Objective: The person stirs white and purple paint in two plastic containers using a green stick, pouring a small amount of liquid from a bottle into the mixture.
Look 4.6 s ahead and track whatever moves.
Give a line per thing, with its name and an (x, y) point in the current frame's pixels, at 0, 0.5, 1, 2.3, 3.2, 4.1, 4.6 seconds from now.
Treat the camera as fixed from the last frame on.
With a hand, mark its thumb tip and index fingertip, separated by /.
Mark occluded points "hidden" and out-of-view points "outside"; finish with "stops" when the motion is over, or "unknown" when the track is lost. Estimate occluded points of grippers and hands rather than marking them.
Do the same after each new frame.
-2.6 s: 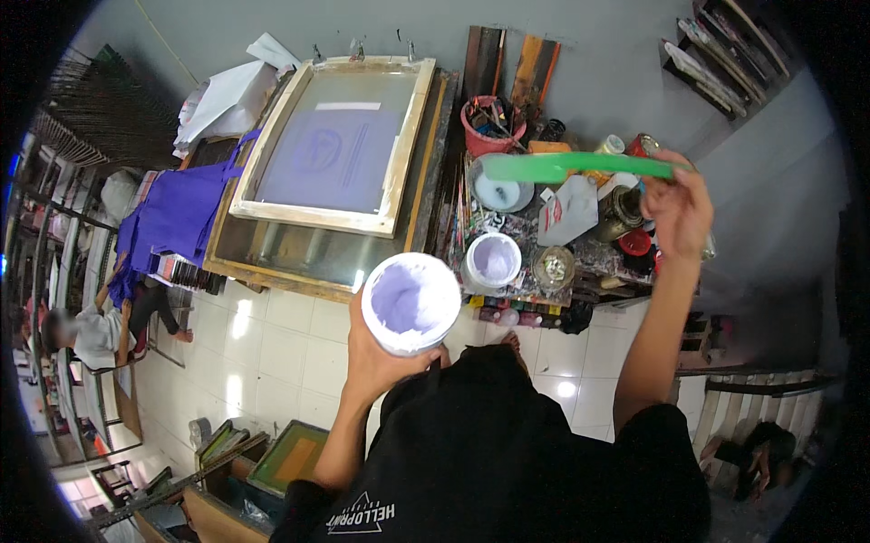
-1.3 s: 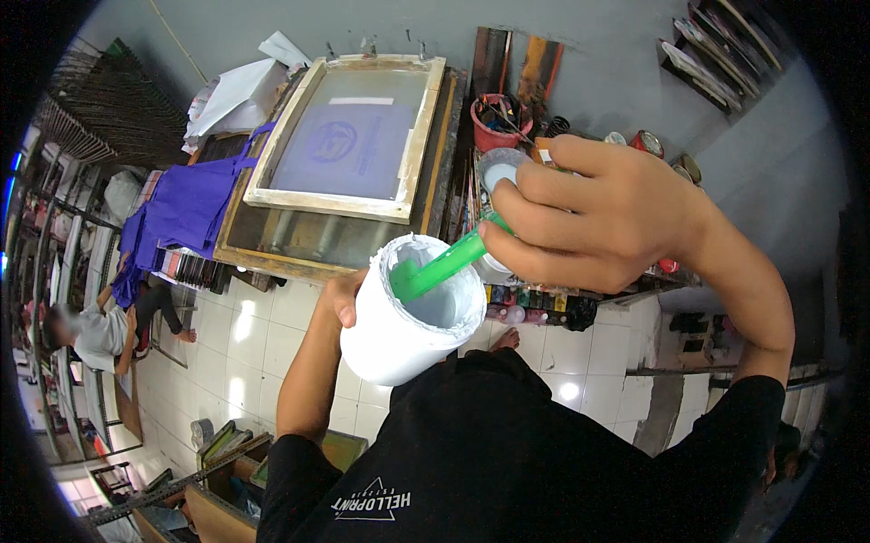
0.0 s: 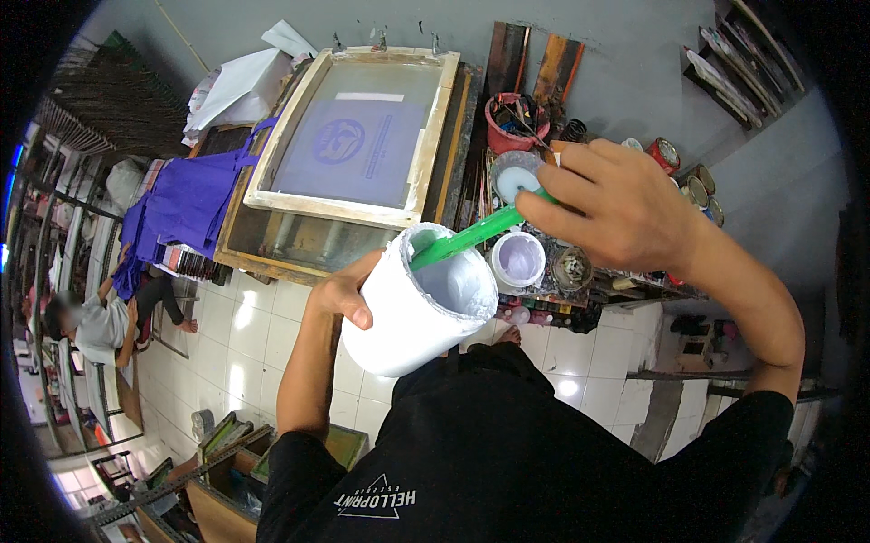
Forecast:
white plastic paint tub: (419, 301) (417, 308) (423, 324) (436, 281) (401, 260) stops
green plastic stirring stick: (478, 233) (484, 246) (490, 251) (470, 258) (461, 246) (569, 247) (553, 253)
left hand: (365, 324)/(427, 260) (367, 345)/(435, 266) (374, 345)/(438, 286) (437, 346)/(431, 237) (434, 297)/(375, 233) (378, 324)/(351, 307) (513, 300)/(475, 253)
right hand: (552, 225)/(534, 202) (545, 237)/(532, 220) (547, 229)/(528, 216) (538, 255)/(504, 226) (534, 235)/(499, 220) (627, 252)/(607, 224) (597, 256)/(577, 235)

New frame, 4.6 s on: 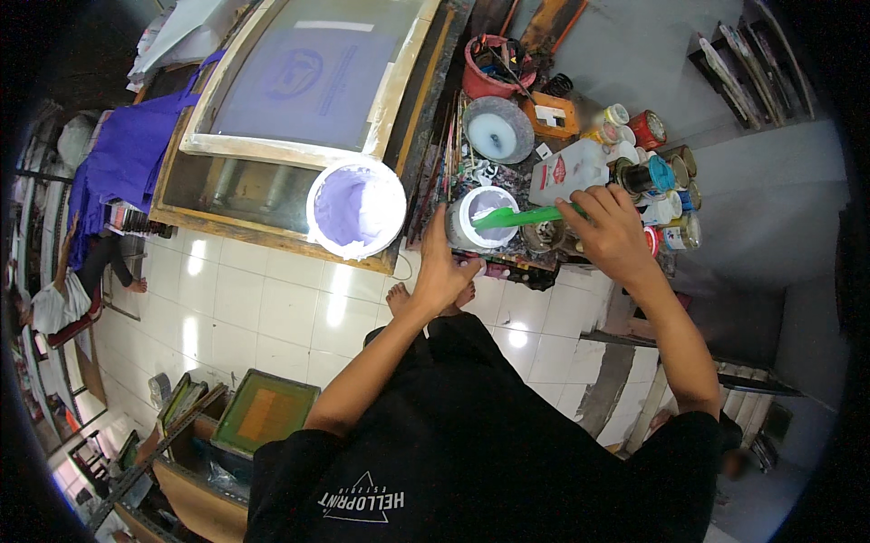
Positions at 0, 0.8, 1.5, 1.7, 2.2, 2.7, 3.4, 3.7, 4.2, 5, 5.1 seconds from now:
green plastic stirring stick: (533, 216) (499, 192) (476, 160) (477, 165) (491, 164) (501, 166) (509, 183) (508, 187) (509, 189) (509, 180) (510, 179)
small orange and silver packet: hidden hidden (499, 237) (524, 242) (515, 197) (512, 199) (517, 204) (521, 204) (508, 198) stops
left hand: (479, 260)/(441, 205) (496, 201)/(491, 186) (486, 171)/(475, 167) (485, 174)/(476, 170) (498, 175)/(484, 172) (508, 178)/(495, 172) (512, 196)/(503, 186) (510, 201)/(501, 192) (510, 203)/(503, 195) (513, 195)/(504, 187) (513, 194)/(504, 184)
right hand: (582, 225)/(563, 200) (532, 185)/(521, 154) (498, 247)/(505, 237) (522, 249)/(529, 244) (519, 205)/(520, 204) (515, 206)/(516, 206) (520, 211)/(521, 212) (526, 212)/(525, 212) (515, 202)/(516, 199) (512, 207)/(514, 208) (511, 210)/(512, 213)

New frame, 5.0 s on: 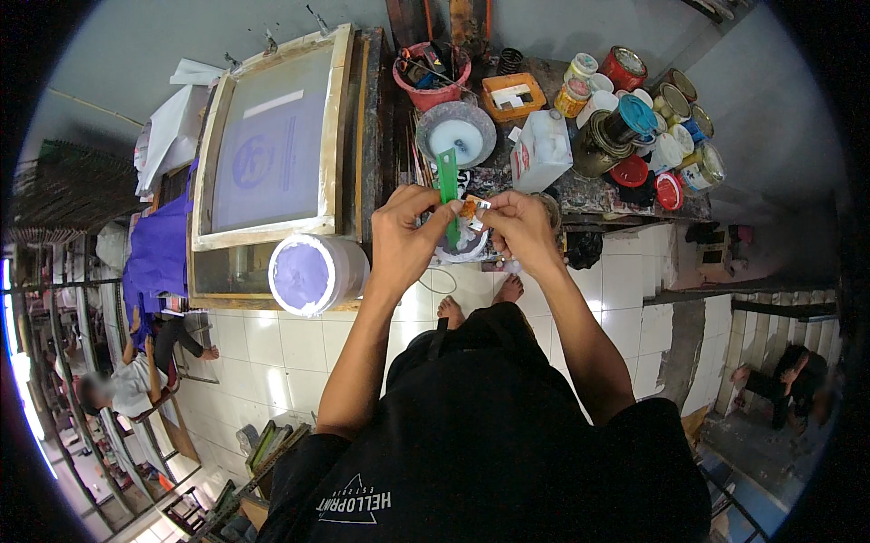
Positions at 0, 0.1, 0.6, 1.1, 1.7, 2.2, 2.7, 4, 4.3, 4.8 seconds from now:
green plastic stirring stick: (449, 194) (448, 193) (447, 199) (446, 198) (438, 200) (442, 201) (443, 205) (468, 210) (470, 230) (531, 188)
small orange and silver packet: (473, 209) (475, 211) (478, 213) (475, 217) (527, 210) hidden hidden hidden hidden hidden
left hand: (455, 208)/(447, 202) (456, 207)/(446, 199) (455, 213)/(445, 204) (452, 211)/(444, 203) (444, 213)/(434, 206) (446, 216)/(439, 210) (448, 216)/(441, 208) (462, 225)/(458, 204) (414, 330)/(408, 307) (370, 287)/(294, 253)
right hand: (477, 212)/(484, 211) (478, 216)/(484, 217) (488, 219)/(487, 220) (482, 220)/(482, 224) (534, 212)/(536, 215) (559, 219)/(560, 214) (556, 219)/(557, 218) (461, 223)/(455, 198) (471, 238)/(466, 226) (590, 152)/(584, 153)

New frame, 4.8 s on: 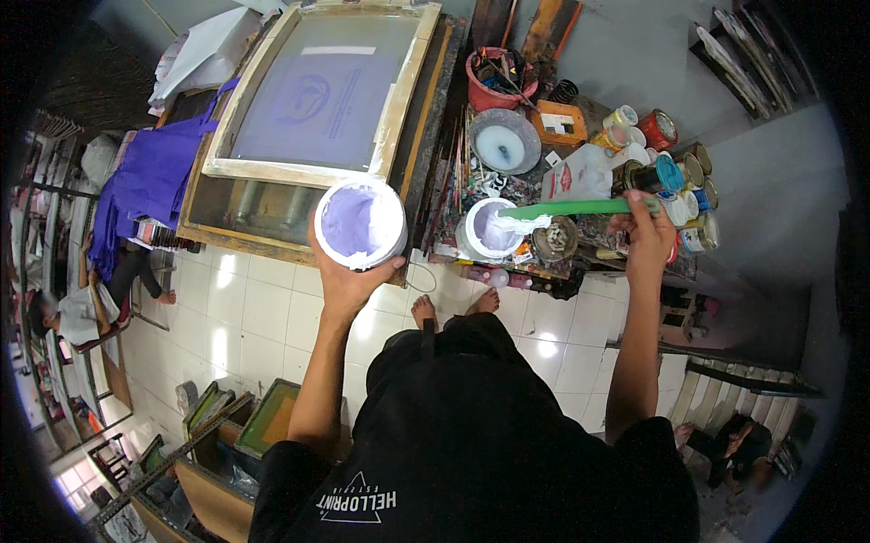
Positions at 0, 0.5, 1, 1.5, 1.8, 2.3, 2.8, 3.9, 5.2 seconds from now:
white plastic paint tub: (360, 224) (363, 224) (338, 224) (338, 224) (338, 224) (338, 224) (349, 215) (376, 227) (385, 220)
green plastic stirring stick: (574, 209) (577, 168) (550, 209) (507, 225) (509, 222) (563, 214) (573, 195) (383, 184) (408, 168)
left hand: (401, 260)/(327, 204) (400, 260)/(333, 198) (376, 319)/(335, 295) (502, 264)/(456, 202) (499, 262)/(459, 200) (373, 311)/(356, 291) (388, 245)/(314, 201) (371, 275)/(367, 181) (383, 272)/(362, 186)
right hand: (634, 193)/(626, 193) (678, 159)/(663, 154) (579, 202)/(577, 193) (530, 244)/(521, 233) (529, 246)/(527, 232) (600, 218)/(602, 211) (643, 201)/(642, 196) (441, 170)/(411, 160) (464, 151)/(440, 142)

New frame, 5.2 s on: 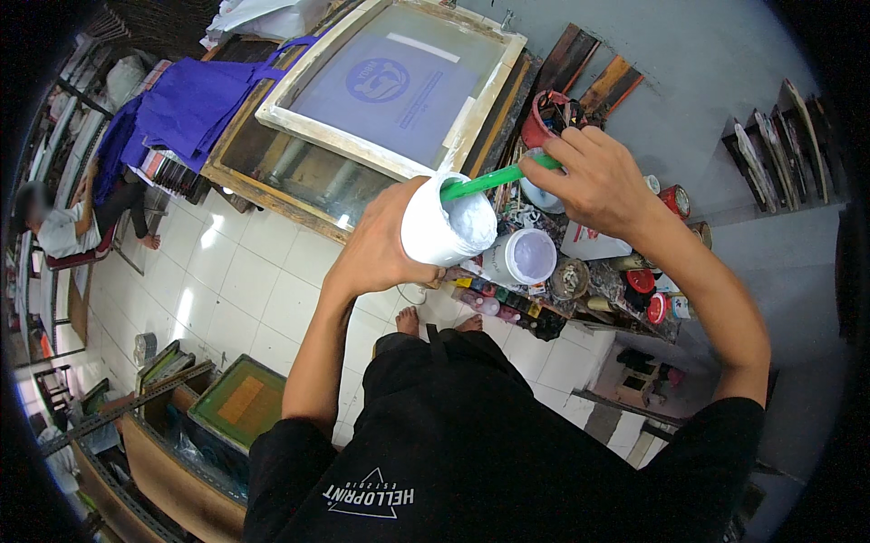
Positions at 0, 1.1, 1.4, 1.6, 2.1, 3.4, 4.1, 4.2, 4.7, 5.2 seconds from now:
white plastic paint tub: (446, 221) (448, 215) (459, 220) (455, 217) (449, 219) (446, 226) (460, 223) (456, 221) (446, 225) (418, 234)
green plastic stirring stick: (495, 179) (493, 197) (507, 179) (504, 182) (500, 204) (487, 207) (511, 202) (513, 203) (489, 217) (452, 194)
left hand: (434, 270)/(435, 182) (456, 258)/(416, 183) (453, 260)/(432, 188) (451, 259)/(426, 190) (449, 259)/(406, 191) (455, 266)/(399, 219) (462, 259)/(418, 198) (460, 256)/(417, 199) (459, 260)/(397, 213) (401, 278)/(412, 183)
right hand: (549, 180)/(532, 167) (552, 217)/(541, 195) (558, 191)/(542, 175) (562, 193)/(544, 176) (558, 220)/(544, 202) (559, 231)/(536, 200) (567, 227)/(557, 204) (570, 229)/(558, 206) (560, 251)/(545, 220) (512, 196)/(496, 181)

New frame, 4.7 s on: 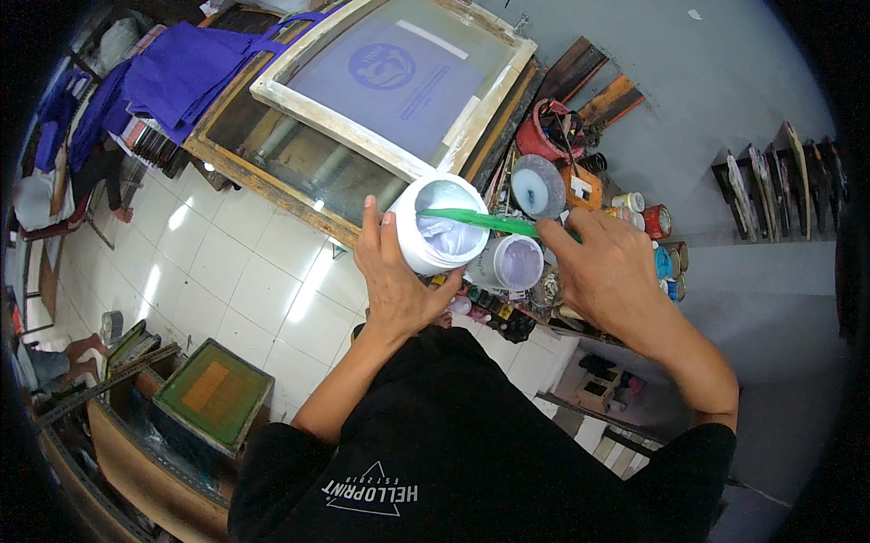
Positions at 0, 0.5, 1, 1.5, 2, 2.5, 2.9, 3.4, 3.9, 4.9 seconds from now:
white plastic paint tub: (439, 224) (410, 232) (405, 259) (410, 234) (419, 224) (424, 219) (446, 222) (420, 218) (444, 223) (421, 219)
green plastic stirring stick: (492, 223) (463, 197) (461, 194) (465, 190) (473, 190) (483, 207) (499, 189) (467, 216) (492, 194) (470, 224)
left hand: (450, 262)/(397, 209) (393, 277)/(411, 178) (363, 301)/(419, 203) (386, 285)/(407, 179) (400, 276)/(409, 180) (411, 260)/(392, 178) (436, 258)/(419, 183) (424, 262)/(388, 183) (431, 262)/(417, 189) (423, 264)/(388, 177)
right hand: (560, 264)/(550, 233) (524, 207)/(512, 189) (519, 192)/(499, 180) (536, 206)/(508, 183) (528, 208)/(509, 187) (532, 233)/(521, 208) (531, 219)/(521, 187) (526, 249)/(511, 215) (533, 220)/(521, 188) (522, 255)/(511, 221)

